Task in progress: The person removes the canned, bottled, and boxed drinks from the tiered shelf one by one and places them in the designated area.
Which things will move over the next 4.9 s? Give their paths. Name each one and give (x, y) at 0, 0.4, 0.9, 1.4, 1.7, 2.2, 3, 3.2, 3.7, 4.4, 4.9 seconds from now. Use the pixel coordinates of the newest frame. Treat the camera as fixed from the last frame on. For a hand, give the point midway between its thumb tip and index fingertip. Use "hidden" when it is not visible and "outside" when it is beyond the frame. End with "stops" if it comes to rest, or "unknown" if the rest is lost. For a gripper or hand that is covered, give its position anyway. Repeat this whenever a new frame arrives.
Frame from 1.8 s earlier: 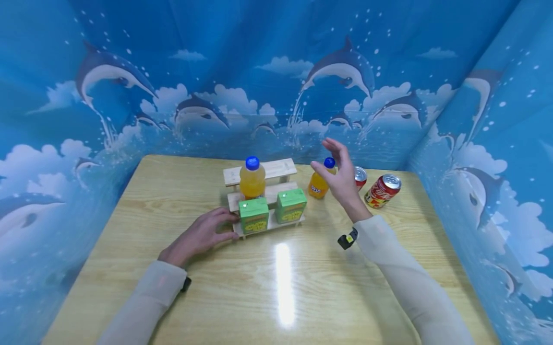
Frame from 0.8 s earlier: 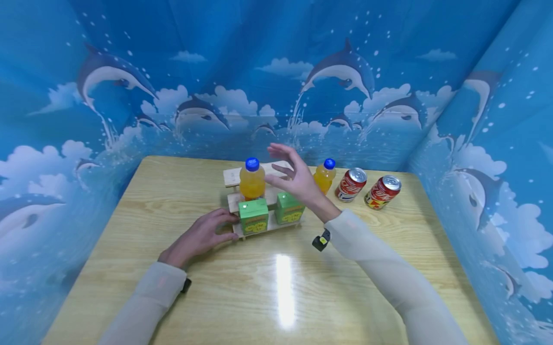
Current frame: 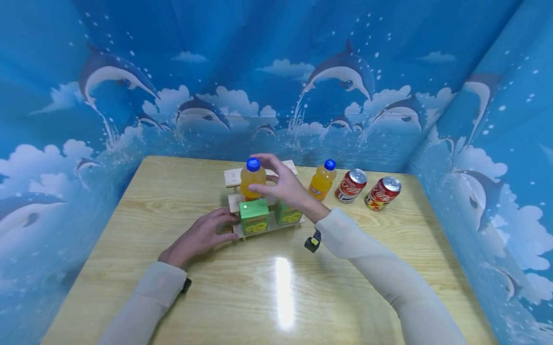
orange soda bottle with blue cap: (253, 181) (254, 181) (255, 180) (264, 171) (271, 165) (290, 155) (336, 152) (347, 153) (369, 161) (395, 178) (408, 191)
right hand: (250, 170) (250, 174) (251, 172) (262, 160) (270, 153) (291, 141) (338, 135) (350, 136) (374, 145) (401, 162) (415, 178)

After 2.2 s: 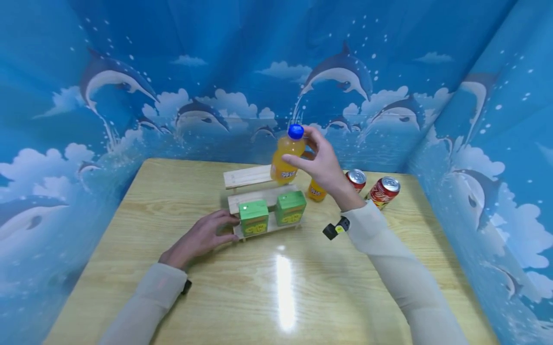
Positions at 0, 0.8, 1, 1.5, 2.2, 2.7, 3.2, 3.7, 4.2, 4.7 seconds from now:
orange soda bottle with blue cap: (288, 156) (332, 153) (344, 154) (366, 162) (393, 178) (405, 192) (409, 206) (408, 216) (407, 220) (408, 222)
right hand: (288, 143) (335, 136) (347, 136) (372, 145) (399, 162) (413, 178) (418, 192) (417, 201) (417, 205) (417, 207)

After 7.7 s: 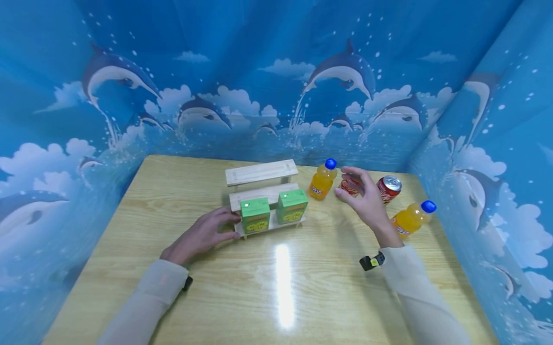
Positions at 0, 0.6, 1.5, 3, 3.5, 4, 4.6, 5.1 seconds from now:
green drink carton: (292, 206) (292, 206) (292, 206) (323, 202) (341, 202) (356, 205) (363, 208) (364, 209)
right hand: (339, 178) (312, 192) (298, 198) (333, 195) (351, 195) (366, 199) (376, 202) (377, 203)

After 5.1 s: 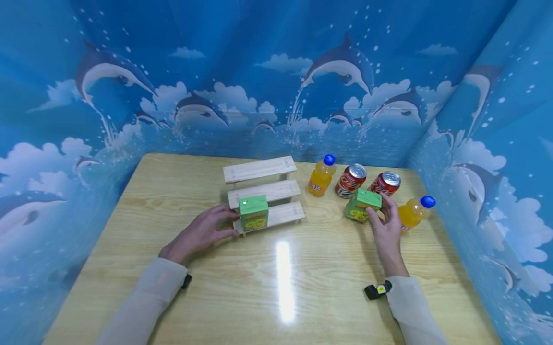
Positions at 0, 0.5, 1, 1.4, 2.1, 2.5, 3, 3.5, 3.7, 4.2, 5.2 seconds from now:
right hand: (376, 199) (379, 200) (381, 200) (382, 200) (381, 193) (376, 185) (358, 180) (333, 180) (324, 181) (298, 186) (262, 206)

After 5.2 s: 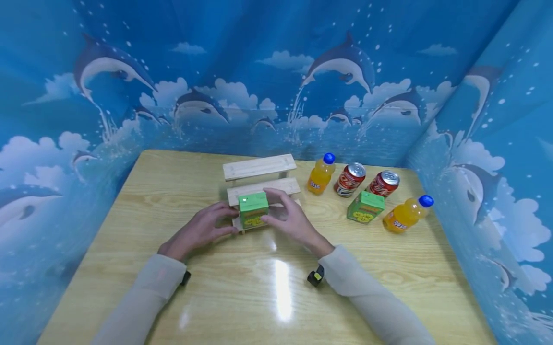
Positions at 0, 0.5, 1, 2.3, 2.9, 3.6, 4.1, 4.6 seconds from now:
green drink carton: (254, 211) (254, 210) (254, 211) (294, 198) (311, 197) (322, 196) stops
right hand: (262, 204) (260, 205) (261, 205) (304, 193) (320, 192) (331, 191) stops

